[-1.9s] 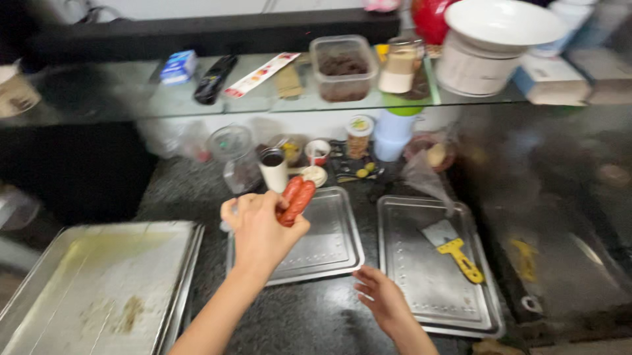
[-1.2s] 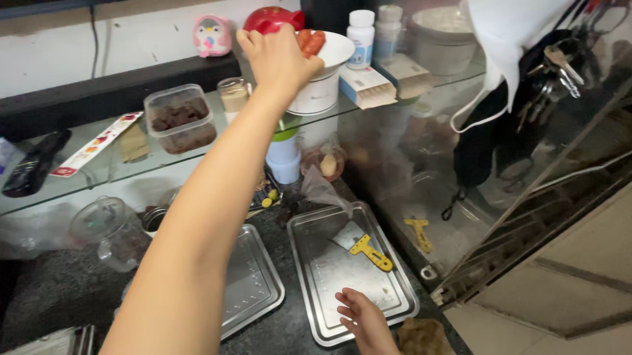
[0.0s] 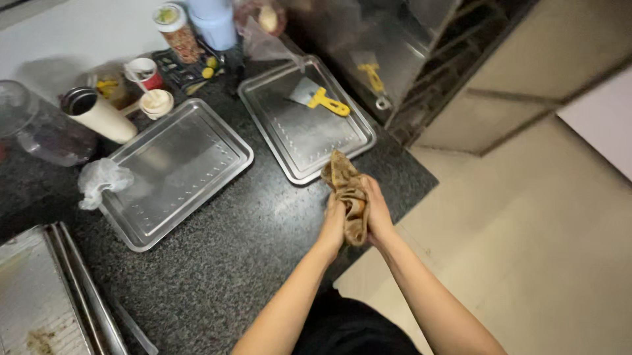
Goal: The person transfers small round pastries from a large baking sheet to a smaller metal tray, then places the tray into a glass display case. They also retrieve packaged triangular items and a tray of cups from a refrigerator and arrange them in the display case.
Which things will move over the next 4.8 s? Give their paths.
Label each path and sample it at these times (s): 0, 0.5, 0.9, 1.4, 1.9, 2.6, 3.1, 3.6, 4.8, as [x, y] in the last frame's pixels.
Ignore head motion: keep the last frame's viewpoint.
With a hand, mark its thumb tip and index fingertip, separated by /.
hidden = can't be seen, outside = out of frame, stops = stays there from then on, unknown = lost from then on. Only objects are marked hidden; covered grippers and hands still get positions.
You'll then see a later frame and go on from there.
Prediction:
brown cloth rag: [348, 195] [407, 171] [476, 169] hidden hidden hidden hidden hidden hidden
left hand: [340, 199]/[345, 188] [379, 186]/[381, 187] [373, 182]/[340, 179] [561, 241]/[562, 226] [561, 273]/[569, 259] [613, 208]/[618, 201] [629, 167]/[617, 159] [583, 148]/[549, 153] [583, 227]/[559, 230]
right hand: [366, 182]/[358, 179] [382, 150]/[372, 162] [391, 168]/[384, 179] outside outside outside outside outside outside

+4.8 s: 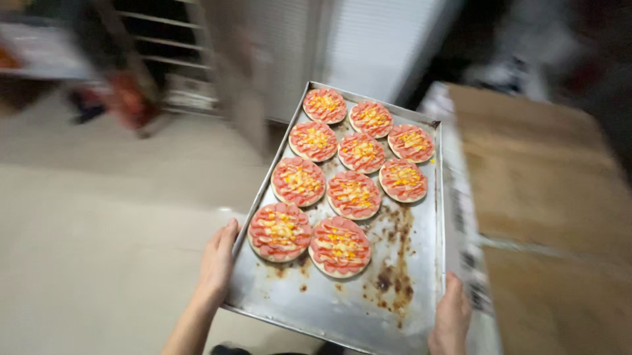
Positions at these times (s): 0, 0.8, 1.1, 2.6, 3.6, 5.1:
brown cloth rag: hidden [192, 1] [192, 1] [192, 1] [192, 1] outside
large stained baking sheet: [344, 212] [256, 138] [183, 133] outside outside outside
round mini pizza pastry: [340, 247] [281, 170] [223, 163] [143, 50] [113, 43] [113, 43]
round mini pizza pastry: [354, 194] [247, 122] [159, 116] outside outside outside
round mini pizza pastry: [279, 232] [245, 198] [166, 193] outside outside outside
round mini pizza pastry: [403, 180] [255, 81] [165, 71] outside outside outside
round mini pizza pastry: [298, 180] [210, 165] [130, 160] outside outside outside
round mini pizza pastry: [361, 153] [219, 85] [101, 79] outside [181, 19] [181, 19]
left hand: [230, 224]/[243, 233] [216, 250]/[225, 244] [160, 249]/[173, 241] [27, 26]/[51, 42] outside [259, 2]/[263, 2]
right hand: [453, 276]/[438, 272] [338, 107]/[334, 115] [290, 95]/[288, 103] [198, 2]/[201, 20] [203, 36]/[217, 44] [313, 10]/[328, 20]

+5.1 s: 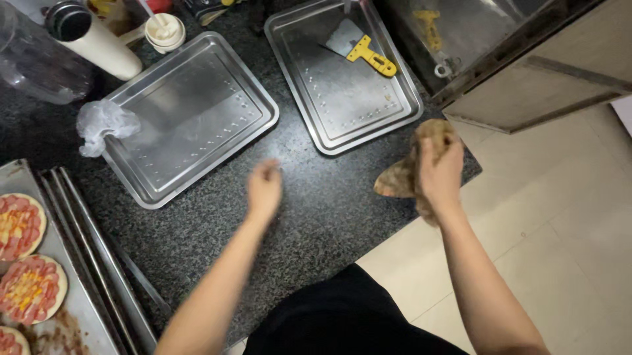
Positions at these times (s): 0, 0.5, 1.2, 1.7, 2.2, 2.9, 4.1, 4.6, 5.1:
brown cloth rag: [420, 170] [407, 61] stops
small metal tray: [184, 118] [260, 138] [291, 207] [329, 200] [313, 186] [295, 173] stops
crumpled clear plastic bag: [105, 124] [105, 124] [242, 172] [168, 138] stops
round mini pizza pastry: outside outside outside outside outside outside [216, 287] [257, 206] [253, 207]
left hand: [276, 167]/[277, 159] [282, 196]/[276, 181] [243, 175]/[240, 167] [274, 142]/[251, 130] [348, 235]/[331, 232] [258, 285]/[236, 295] [223, 330]/[211, 329] [262, 220]/[249, 230] [259, 219]/[242, 229]
right hand: [426, 141]/[447, 132] [359, 204]/[373, 179] [351, 200]/[359, 186] [392, 173]/[390, 162] [348, 170]/[327, 157] [327, 187]/[309, 175] [215, 248]/[213, 243] [255, 170]/[256, 177] [257, 172]/[258, 179]

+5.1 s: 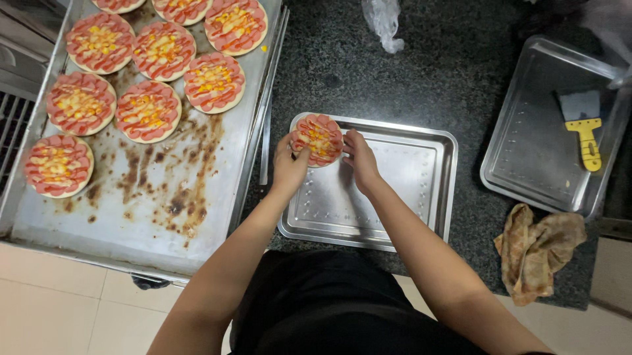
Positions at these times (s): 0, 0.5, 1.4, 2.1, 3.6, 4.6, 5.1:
round mini pizza pastry: [317, 139] [325, 134] [321, 138] hidden [327, 160] [321, 163] [358, 105]
round mini pizza pastry: [148, 111] [148, 111] [148, 111] [210, 82] [384, 199] [376, 177] [375, 160]
left hand: [307, 149]/[292, 134] [321, 146]/[305, 126] [285, 144]/[286, 129] [215, 101]/[215, 99] [318, 191]/[309, 185] [325, 196]/[309, 179] [283, 188]/[266, 168]
right hand: [354, 133]/[346, 134] [359, 128]/[351, 130] [366, 131]/[362, 132] [316, 133]/[310, 121] [413, 220]/[400, 211] [407, 197]/[406, 193] [398, 180]/[400, 164]

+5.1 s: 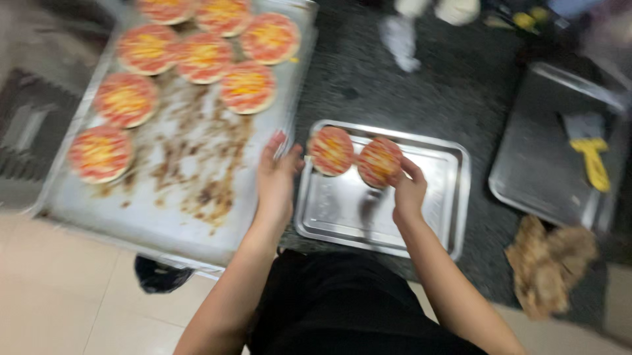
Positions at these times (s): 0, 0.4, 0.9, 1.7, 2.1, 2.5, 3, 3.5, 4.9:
round mini pizza pastry: [380, 162] [372, 141] stops
round mini pizza pastry: [101, 154] [153, 91] [144, 38] outside [210, 59] [295, 151] [307, 183] [314, 187] [324, 182]
round mini pizza pastry: [247, 88] [247, 88] [270, 7] outside [346, 64] [412, 184] [414, 178] [428, 160] [428, 160]
left hand: [292, 156]/[279, 139] [180, 117]/[175, 111] [168, 66]/[169, 63] [153, 33]/[155, 27] [224, 93]/[234, 88] [281, 166]/[284, 159] [287, 193]/[291, 182] [293, 191]/[295, 187] [306, 166]/[298, 144]
right hand: [398, 174]/[401, 160] [356, 90]/[356, 78] [303, 20]/[300, 22] [313, 14]/[309, 17] [387, 104]/[381, 105] [426, 209]/[421, 210] [425, 204]/[420, 199] [400, 204]/[404, 199] [374, 196]/[377, 191]

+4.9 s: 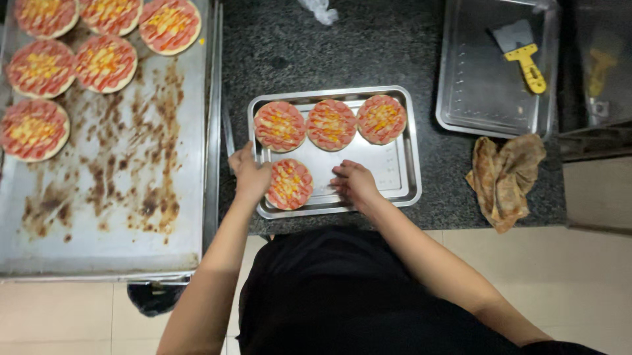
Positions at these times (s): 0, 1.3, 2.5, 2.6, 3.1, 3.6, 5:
small metal tray: [334, 152] [334, 152] [334, 152] [334, 152] [334, 152] [334, 152] [285, 197]
round mini pizza pastry: [35, 129] outside outside outside outside [191, 220] [257, 243]
round mini pizza pastry: [105, 63] [105, 63] [172, 14] [180, 19] [210, 115] [323, 231] [336, 233]
left hand: [265, 163]/[249, 143] [96, 126]/[94, 126] [104, 102]/[108, 99] [108, 104]/[112, 101] [98, 166]/[109, 162] [236, 210]/[242, 210] [268, 245]/[273, 241]
right hand: [340, 170]/[343, 162] [219, 125]/[215, 116] [199, 26]/[194, 25] [206, 30]/[201, 28] [243, 137]/[241, 136] [333, 255]/[330, 248] [348, 265]/[357, 255]

